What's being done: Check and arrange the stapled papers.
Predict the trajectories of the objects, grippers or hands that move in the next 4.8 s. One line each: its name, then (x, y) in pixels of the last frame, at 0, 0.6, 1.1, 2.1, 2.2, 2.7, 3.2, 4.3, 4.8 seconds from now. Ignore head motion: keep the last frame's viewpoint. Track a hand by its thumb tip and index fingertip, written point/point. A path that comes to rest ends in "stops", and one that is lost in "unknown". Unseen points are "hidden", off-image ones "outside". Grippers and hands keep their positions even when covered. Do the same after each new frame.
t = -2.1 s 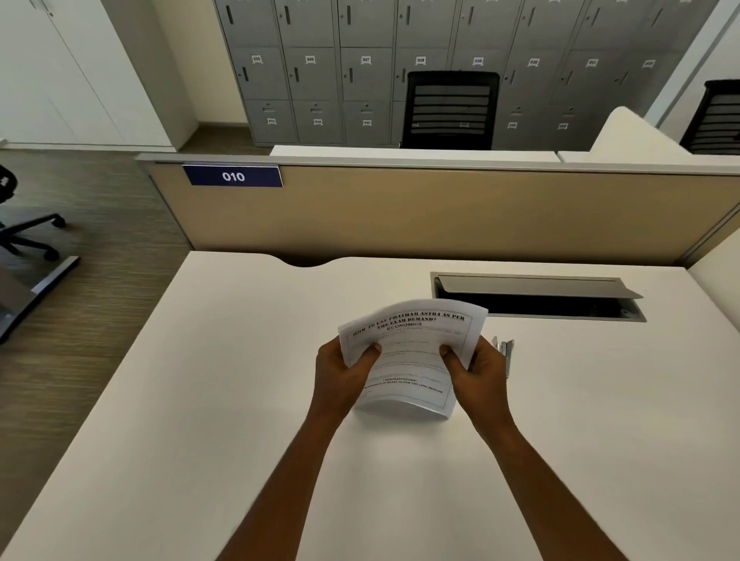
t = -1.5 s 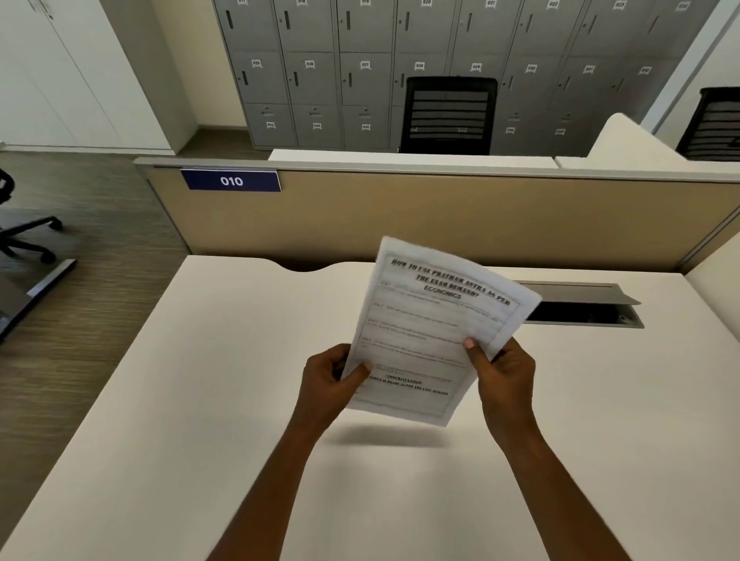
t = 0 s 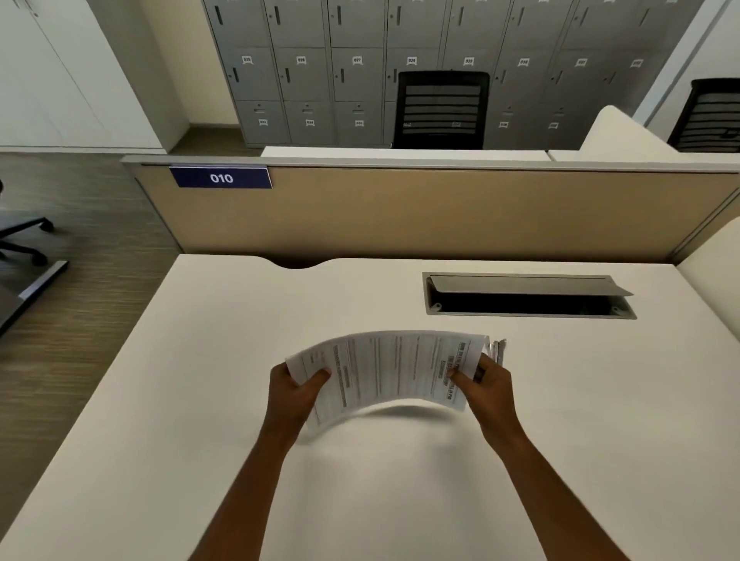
stack of printed white papers: (387, 368) (394, 368) (389, 364) (389, 317) (385, 321) (391, 336) (398, 345) (400, 353) (402, 355)
left hand: (332, 368)/(330, 357) (328, 384)/(332, 377) (332, 385)/(334, 383) (373, 344)/(369, 324) (367, 345)/(368, 330) (358, 345)/(362, 339) (363, 353)/(367, 350) (364, 366)/(372, 363) (366, 369)/(371, 368)
right hand: (451, 373)/(453, 354) (449, 382)/(450, 364) (445, 381)/(449, 367) (432, 387)/(435, 364) (447, 379)/(454, 361) (461, 377)/(452, 353) (437, 353)/(436, 349) (427, 365)/(425, 350) (428, 369)/(425, 353)

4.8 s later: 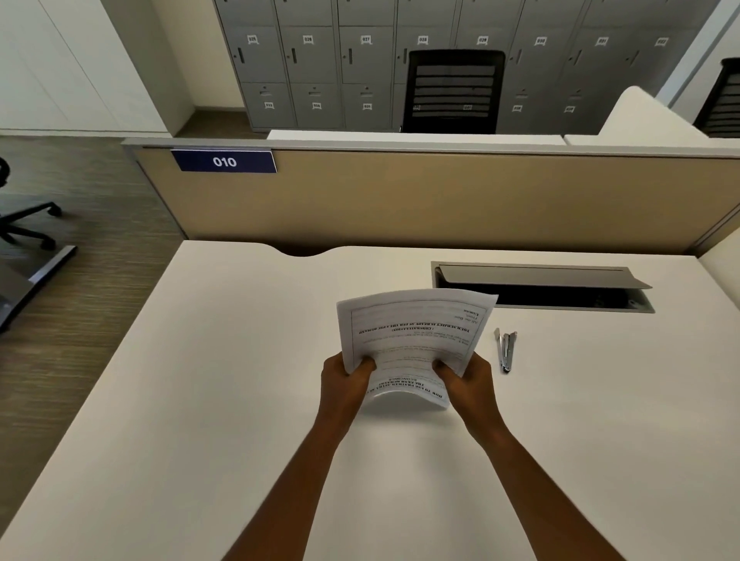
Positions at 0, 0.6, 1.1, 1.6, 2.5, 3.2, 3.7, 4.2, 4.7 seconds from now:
stack of printed white papers: (409, 348) (410, 321) (408, 351) (402, 316) (416, 375) (417, 330) (411, 322) (408, 360) (407, 361)
left hand: (372, 362)/(377, 360) (370, 347)/(374, 333) (366, 371)/(371, 362) (352, 360)/(320, 315) (413, 367)/(425, 322) (376, 317)/(381, 313) (363, 325)/(366, 311) (372, 369)/(370, 356) (375, 370)/(372, 353)
right hand: (436, 362)/(434, 346) (442, 347)/(442, 327) (433, 367)/(434, 350) (447, 336)/(444, 323) (444, 370)/(430, 355) (474, 347)/(529, 303) (470, 318)/(469, 294) (453, 356)/(452, 342) (448, 358)/(445, 341)

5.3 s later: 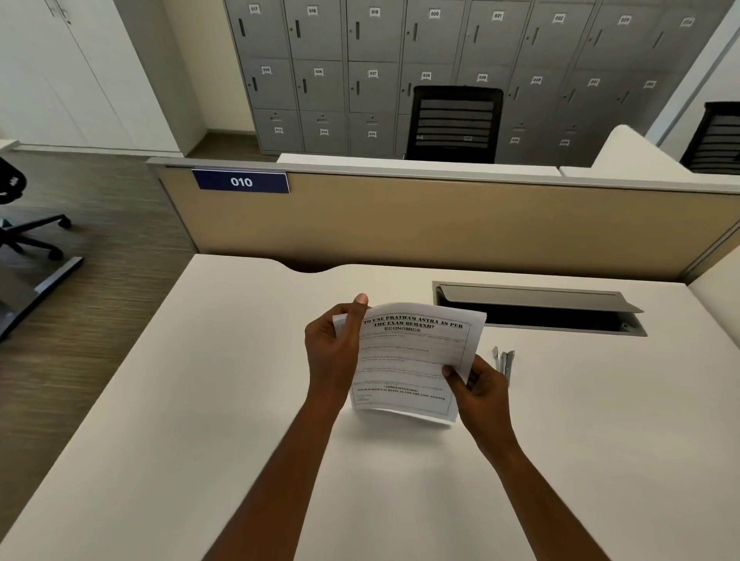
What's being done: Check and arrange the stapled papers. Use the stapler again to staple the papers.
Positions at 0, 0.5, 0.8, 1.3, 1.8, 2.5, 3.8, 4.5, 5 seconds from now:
stack of printed white papers: (408, 364) (410, 363) (407, 367) (406, 363) (411, 357) (415, 360) (411, 344) (406, 340) (415, 346)
small silver stapler: (505, 367) (505, 367) (505, 367) (505, 367) (505, 367) (505, 367) (505, 362) (499, 327) (518, 194)
left hand: (360, 298)/(374, 320) (367, 315)/(377, 302) (360, 290)/(374, 273) (356, 291)/(364, 287) (357, 325)/(378, 312) (363, 348)/(382, 337) (364, 318)/(378, 311) (360, 314)/(374, 305) (366, 312)/(380, 302)
right hand: (446, 369)/(445, 351) (447, 367)/(447, 351) (447, 363)/(446, 348) (446, 361)/(444, 347) (453, 361)/(451, 348) (455, 363)/(455, 345) (492, 362)/(517, 373) (493, 319)/(496, 321) (498, 205)/(510, 179)

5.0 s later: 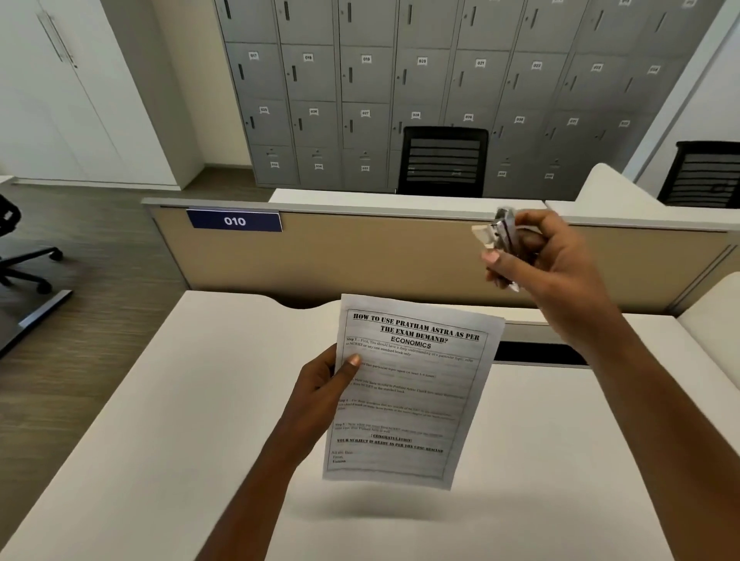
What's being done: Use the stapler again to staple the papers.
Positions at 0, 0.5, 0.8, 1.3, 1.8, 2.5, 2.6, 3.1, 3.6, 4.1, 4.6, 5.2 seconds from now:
stack of printed white papers: (407, 393) (397, 410) (394, 412) (390, 414) (393, 417) (400, 420) (402, 420) (405, 420) (408, 416) (406, 413) (389, 401) (386, 388)
small silver stapler: (503, 244) (417, 278) (369, 286) (368, 310) (371, 323) (376, 333) (377, 333) (379, 332) (382, 329) (383, 312) (486, 320) (485, 410)
left hand: (356, 358)/(371, 347) (350, 366)/(367, 356) (349, 367)/(365, 357) (349, 368)/(365, 359) (355, 366)/(371, 363) (359, 366)/(375, 362) (360, 366)/(376, 362) (365, 365)/(380, 362) (367, 363)/(382, 363) (366, 359)/(382, 359) (343, 364)/(360, 357) (339, 362)/(353, 350)
right hand: (484, 256)/(495, 229) (400, 295)/(390, 272) (372, 283)/(373, 298) (356, 327)/(348, 284) (346, 350)/(350, 305) (365, 356)/(364, 311) (366, 355)/(365, 309) (372, 352)/(378, 310) (373, 348)/(378, 307) (368, 339)/(374, 301) (490, 295)/(472, 318) (478, 414)/(488, 412)

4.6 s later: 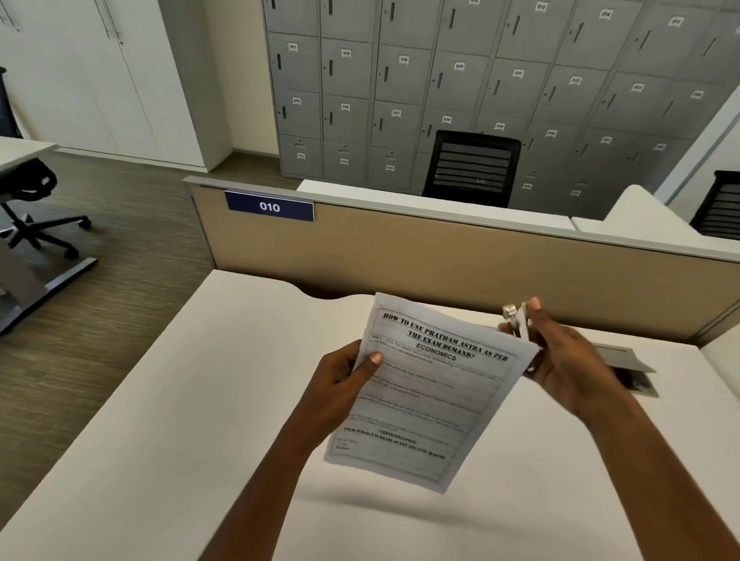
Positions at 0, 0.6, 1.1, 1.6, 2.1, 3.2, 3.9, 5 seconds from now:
stack of printed white papers: (416, 396) (412, 383) (420, 377) (428, 379) (444, 390) (452, 387) (439, 439) (445, 432)
small silver stapler: (520, 327) (499, 418) (500, 411) (507, 419) stops
left hand: (375, 354)/(391, 350) (369, 352)/(383, 343) (377, 348)/(389, 341) (382, 348)/(395, 341) (392, 328)/(401, 325) (403, 396)/(409, 390) (398, 445)/(397, 431) (435, 511)/(395, 413)
right hand: (525, 304)/(503, 325) (491, 422)/(501, 421) (495, 417)/(503, 419) (515, 359)/(481, 359) (491, 382)/(486, 369) (502, 376)/(503, 363) (478, 448)/(473, 439) (472, 467)/(490, 449)

